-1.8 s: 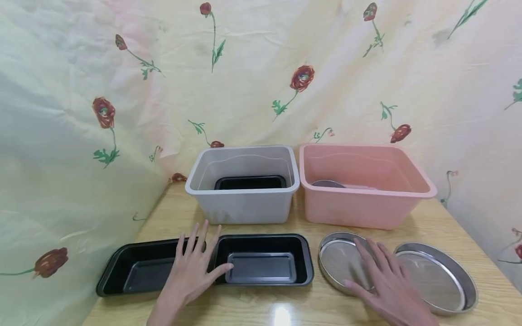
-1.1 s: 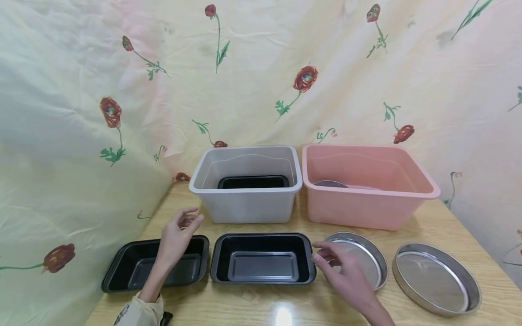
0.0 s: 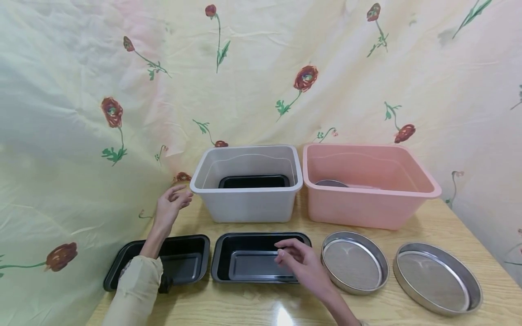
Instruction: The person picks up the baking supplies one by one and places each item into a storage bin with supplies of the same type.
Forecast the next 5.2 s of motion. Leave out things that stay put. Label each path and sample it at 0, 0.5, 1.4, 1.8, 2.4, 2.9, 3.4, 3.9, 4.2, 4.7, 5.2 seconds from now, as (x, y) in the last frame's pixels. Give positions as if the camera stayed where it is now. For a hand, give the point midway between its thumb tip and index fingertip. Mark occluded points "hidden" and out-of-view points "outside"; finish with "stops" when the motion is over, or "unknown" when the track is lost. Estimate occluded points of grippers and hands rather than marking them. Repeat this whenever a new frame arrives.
right hand: (285, 249) (275, 249) (256, 251) (249, 252) (235, 255) (223, 264) (219, 269) (217, 269) (217, 268) (214, 269) (208, 274)

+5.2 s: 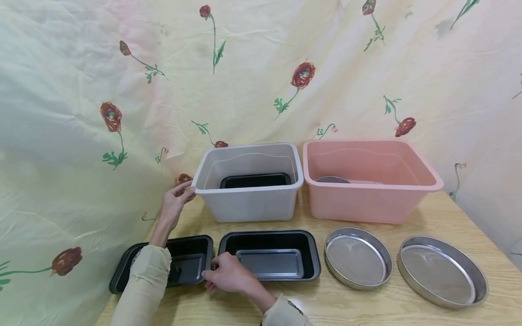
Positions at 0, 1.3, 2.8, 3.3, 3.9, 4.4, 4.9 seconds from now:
black loaf pan: (170, 263) (170, 263) (171, 258) (174, 253) (176, 249) (179, 242) (184, 237)
right hand: (211, 274) (215, 277) (217, 255) (222, 248) (225, 242) (226, 237) (232, 232)

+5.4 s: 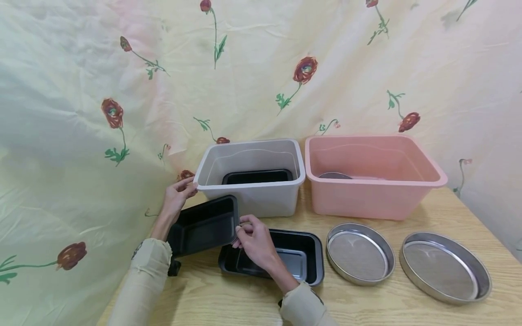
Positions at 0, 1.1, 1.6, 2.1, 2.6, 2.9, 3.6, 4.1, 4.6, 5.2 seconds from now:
black loaf pan: (198, 227) (217, 228) (225, 227) (235, 227) (244, 227) (250, 225) (261, 220) (263, 210) (263, 195) (262, 185)
right hand: (244, 224) (269, 226) (279, 227) (290, 229) (301, 231) (309, 230) (325, 228) (329, 219) (329, 205) (325, 193)

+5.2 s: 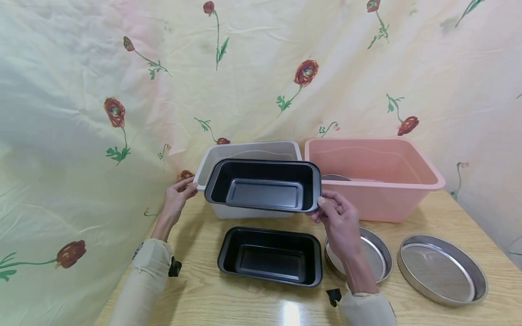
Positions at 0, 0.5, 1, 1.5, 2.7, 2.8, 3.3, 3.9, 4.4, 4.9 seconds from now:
black loaf pan: (263, 186) (260, 176) (258, 169) (255, 164) (250, 163) (250, 163) (255, 178) stops
right hand: (325, 195) (320, 185) (315, 177) (308, 168) (293, 164) (293, 164) (292, 166) (303, 184) (311, 197) (322, 213)

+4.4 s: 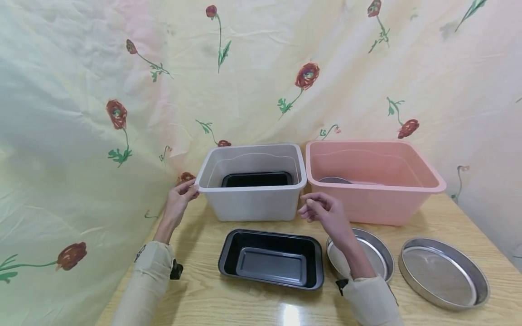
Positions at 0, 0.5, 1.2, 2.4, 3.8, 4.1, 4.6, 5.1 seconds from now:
right hand: (313, 199) (323, 215) (335, 227) (343, 247) (337, 268) (334, 271) (333, 272) (329, 271)

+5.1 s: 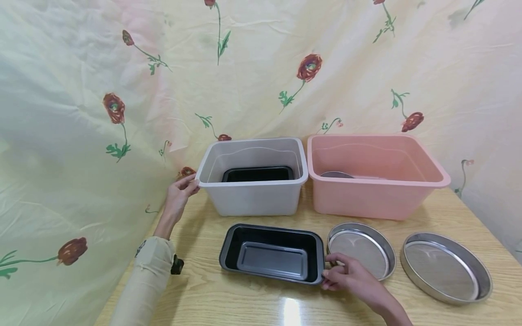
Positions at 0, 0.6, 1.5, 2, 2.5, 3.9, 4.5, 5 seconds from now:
black loaf pan: (272, 254) (273, 253) (272, 254) (273, 250) (276, 245) (286, 221) (287, 211) (286, 201)
right hand: (330, 267) (329, 266) (327, 268) (329, 258) (333, 251) (346, 233) (350, 224) (349, 214)

